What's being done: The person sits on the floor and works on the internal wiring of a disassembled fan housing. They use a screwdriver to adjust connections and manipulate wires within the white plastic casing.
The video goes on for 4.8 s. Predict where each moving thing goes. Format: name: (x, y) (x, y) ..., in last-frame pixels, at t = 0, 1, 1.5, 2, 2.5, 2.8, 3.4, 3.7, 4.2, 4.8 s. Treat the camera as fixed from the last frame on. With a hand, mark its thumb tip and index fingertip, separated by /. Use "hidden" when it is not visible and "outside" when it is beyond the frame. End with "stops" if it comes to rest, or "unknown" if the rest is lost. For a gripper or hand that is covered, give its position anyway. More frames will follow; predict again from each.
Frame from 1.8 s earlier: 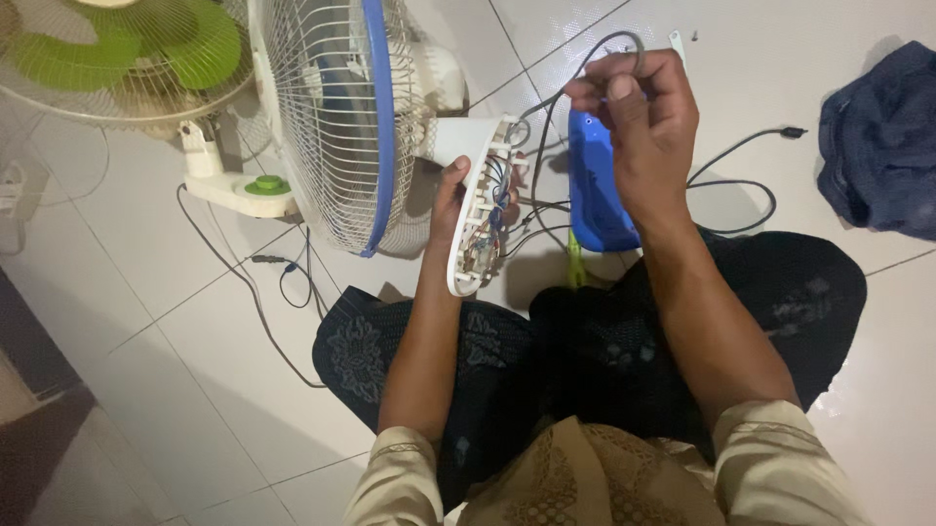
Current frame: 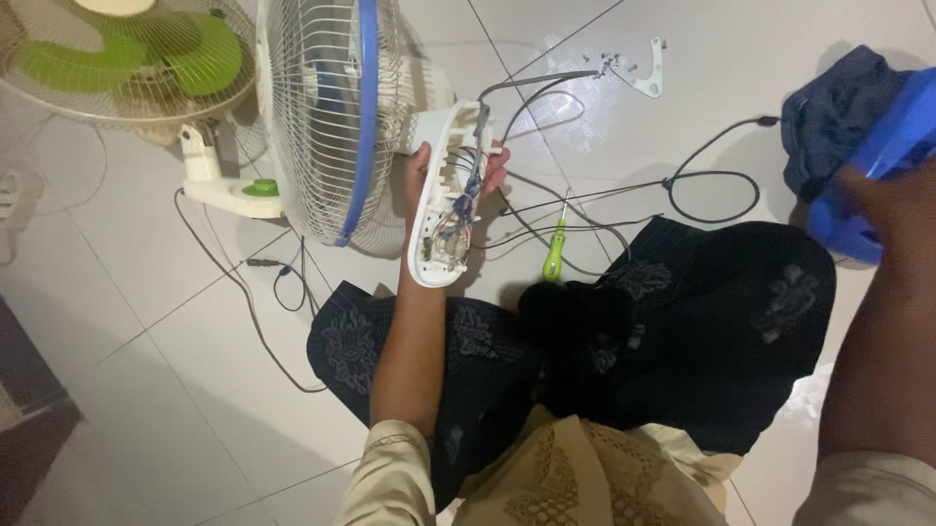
blue plastic base cover: (886, 168) (858, 168) stops
lime green screwdriver: (556, 251) (556, 251) (556, 251) (556, 251) (556, 251) (556, 251) (570, 204) (569, 207) (628, 105) (673, 157)
grey power cord: (563, 77) (563, 77) (587, 86) (536, 88) (572, 111) (589, 66) (539, 55) (539, 55) (539, 55) (532, 100)
right hand: (851, 179)/outside (599, 83)/(641, 23) (485, 104)/(478, 80) (530, 80)/(538, 54) (582, 106)/(583, 101) outside/(614, 2) (598, 188)/(614, 166) (602, 186)/(594, 172) (624, 137)/(649, 122) (554, 184)/(578, 165)

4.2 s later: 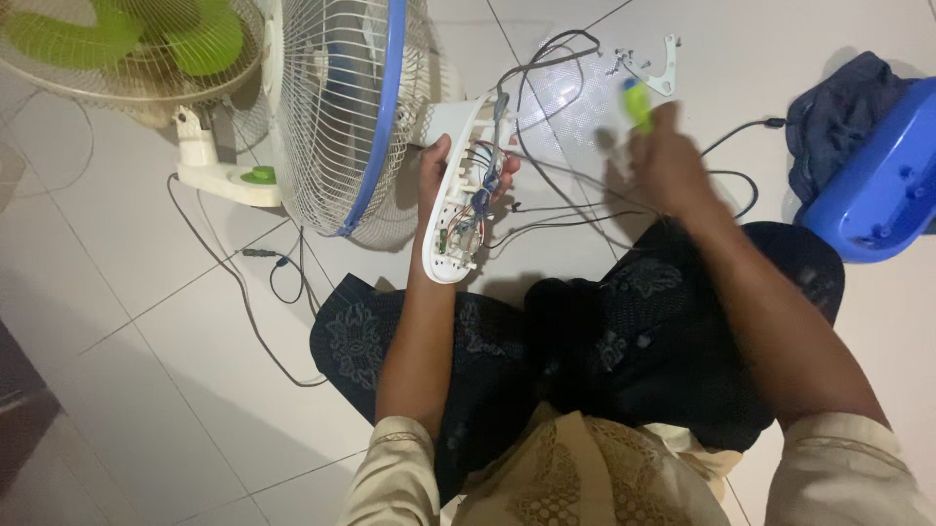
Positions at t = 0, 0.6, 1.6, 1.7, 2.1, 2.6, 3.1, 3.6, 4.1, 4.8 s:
lime green screwdriver: (639, 111) (683, 169) stops
grey power cord: (548, 61) (545, 101) (571, 11) outside outside outside outside (559, 14) (556, 24) (571, 50)
left hand: (440, 135)/(501, 147) (440, 135)/(500, 140) (446, 140)/(499, 143) (447, 143)/(503, 146) (445, 140)/(505, 142) (448, 145)/(510, 151) (444, 147)/(504, 150) (441, 150)/(492, 149) stops
right hand: (633, 143)/(658, 130) (560, 187)/(584, 169) unknown

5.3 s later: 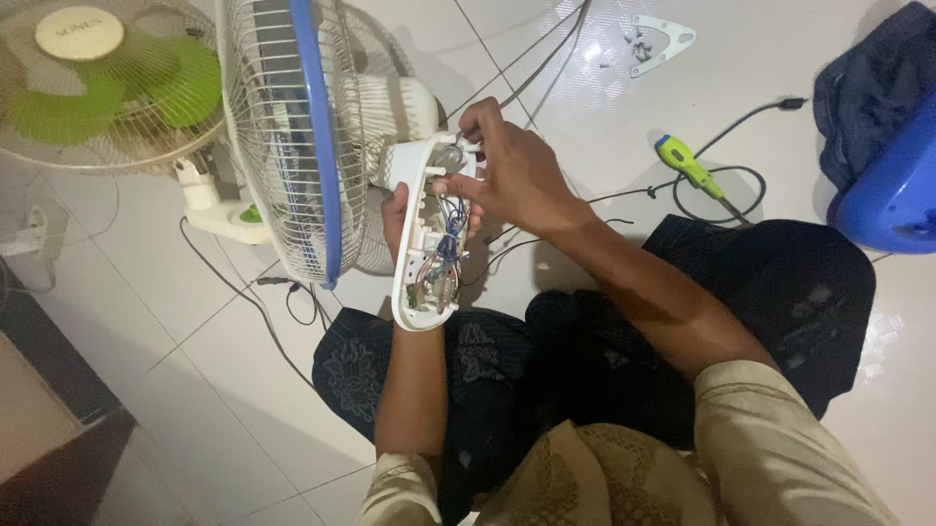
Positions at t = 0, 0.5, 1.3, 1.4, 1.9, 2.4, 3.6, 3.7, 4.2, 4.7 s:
white fan with blue-rimmed grille and open housing: (363, 158) (366, 160) (366, 159) (366, 162) (379, 159) (382, 164) stops
grey power cord: (535, 70) (523, 103) stops
left hand: (396, 182)/(448, 188) (389, 184)/(460, 174) (398, 176)/(450, 167) (405, 172)/(462, 167) (419, 163)/(491, 157) (424, 167)/(495, 163) (419, 169)/(482, 163) (417, 170)/(483, 162) (407, 178)/(488, 167) (398, 183)/(482, 158)
right hand: (440, 186)/(468, 131) (493, 154)/(495, 139) (480, 205)/(484, 195) (487, 218)/(494, 218) (468, 298)/(478, 261) (474, 286)/(475, 265) (466, 308)/(480, 267) (468, 306)/(488, 260) (458, 321)/(473, 264) (463, 309)/(480, 290)

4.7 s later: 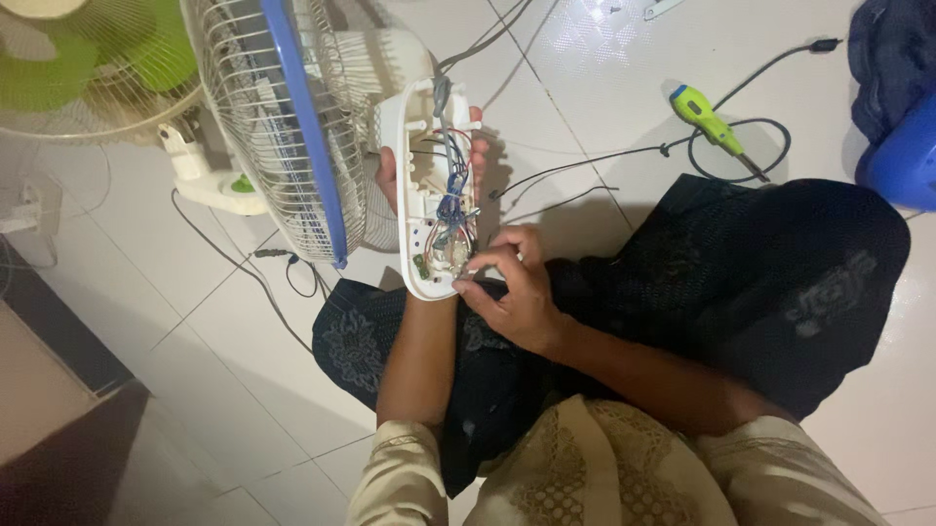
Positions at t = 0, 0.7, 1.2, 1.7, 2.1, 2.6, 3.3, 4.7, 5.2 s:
white fan with blue-rimmed grille and open housing: (354, 134) (361, 138) (378, 139) (383, 142) (383, 143) (379, 142) (387, 139) (330, 139) (332, 140)
lime green screwdriver: (709, 124) (709, 124) (709, 124) (709, 124) (709, 124) (709, 124) (709, 124) (691, 112) (694, 119)
left hand: (379, 149)/(473, 115) (410, 136)/(490, 118) (452, 193)/(488, 169) (477, 196)/(487, 181) (471, 193)/(484, 182) (469, 187)/(481, 185) (490, 202)/(500, 181) (404, 197)/(437, 165) (400, 205)/(439, 174)
right hand: (459, 286)/(477, 265) (480, 265)/(493, 264) (505, 230)/(513, 240) (516, 215)/(518, 223) (516, 216)/(519, 221) (528, 199)/(523, 177) (519, 217)/(531, 168) (663, 139)/(687, 101) (712, 126)/(748, 111)

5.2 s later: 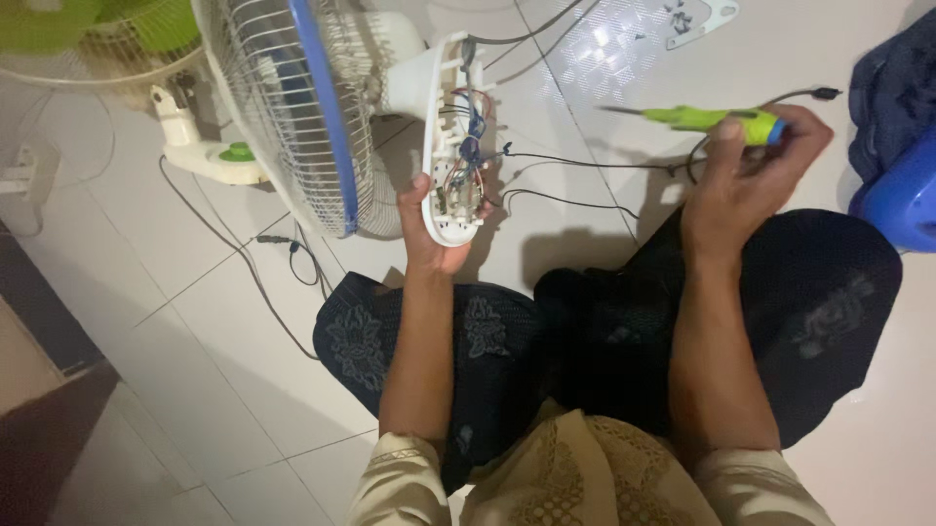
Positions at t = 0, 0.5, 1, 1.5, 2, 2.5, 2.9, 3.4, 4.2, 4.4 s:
white fan with blue-rimmed grille and open housing: (360, 102) (361, 95) (366, 97) (368, 103) (374, 115) (377, 116) (371, 111) (370, 108) (371, 101) (374, 110)
lime green screwdriver: (709, 121) (613, 145) (597, 169) (597, 175) (587, 183) (587, 181) (592, 176) stops
left hand: (419, 175)/(459, 152) (413, 177)/(460, 150) (424, 180)/(469, 148) (441, 177)/(476, 158) (453, 169)/(482, 149) (454, 167)/(483, 145) (449, 169)/(479, 147) (434, 178)/(479, 138) (437, 177)/(468, 153) (446, 176)/(478, 155)
right hand: (730, 122)/(765, 110) (632, 144)/(632, 136) (612, 174)/(616, 160) (625, 166)/(625, 158) (632, 165)/(634, 161) stops

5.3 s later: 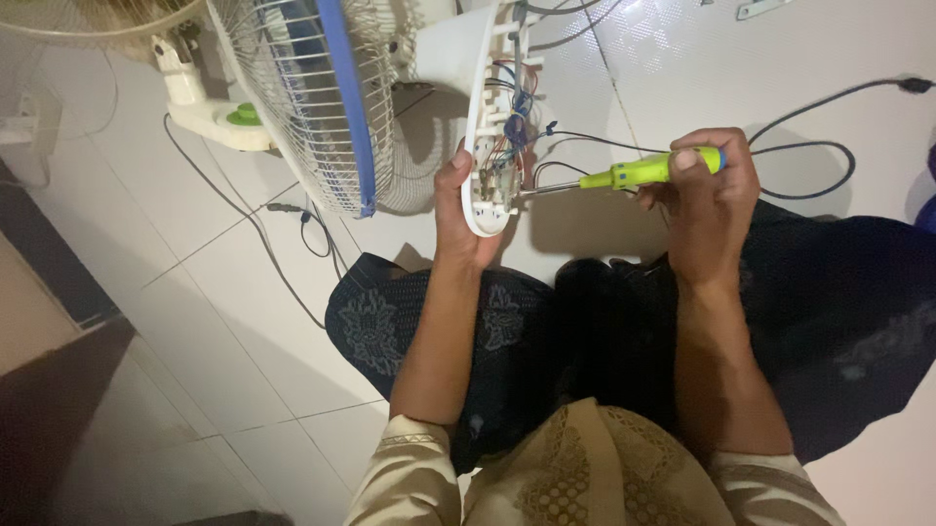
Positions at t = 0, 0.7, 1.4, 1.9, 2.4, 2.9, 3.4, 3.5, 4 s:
lime green screwdriver: (641, 172) (637, 176) (627, 194) (626, 183) (613, 194) (605, 190) stops
right hand: (684, 152)/(678, 146) (678, 150)/(678, 160) (675, 157)/(671, 198) (655, 189)/(666, 165) (643, 180)/(651, 178) (630, 204)/(636, 180) (621, 199)/(626, 176) (620, 203)/(631, 177) (610, 201)/(617, 177)

